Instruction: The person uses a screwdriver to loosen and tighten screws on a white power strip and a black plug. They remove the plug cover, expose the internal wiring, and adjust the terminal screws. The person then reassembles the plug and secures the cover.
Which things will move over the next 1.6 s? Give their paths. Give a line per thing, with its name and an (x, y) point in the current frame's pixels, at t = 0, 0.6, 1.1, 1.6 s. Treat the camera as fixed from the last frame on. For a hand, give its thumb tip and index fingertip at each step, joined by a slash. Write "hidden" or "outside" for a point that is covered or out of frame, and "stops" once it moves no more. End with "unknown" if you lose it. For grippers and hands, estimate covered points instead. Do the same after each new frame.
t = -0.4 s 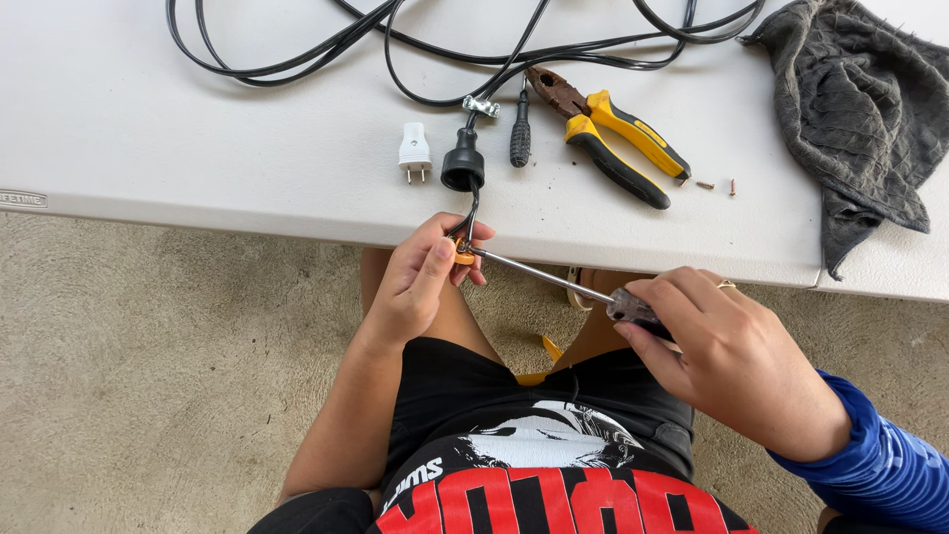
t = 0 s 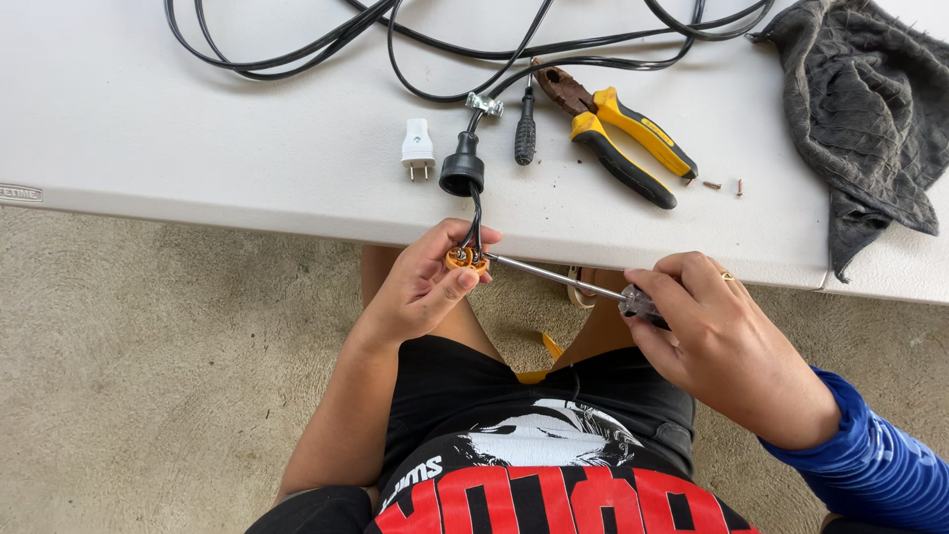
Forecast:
screwdriver with clear and black handle: (601, 292) (618, 298) (621, 263) (524, 200)
orange plug insert wired to black cord: (467, 260) (474, 262) (444, 254) (471, 265)
left hand: (475, 276)/(491, 241) (501, 273)/(485, 253) (448, 247)/(471, 253) (457, 253)/(497, 228)
right hand: (627, 329)/(633, 278) (652, 329)/(655, 291) (647, 318)/(659, 277) (498, 266)/(498, 258)

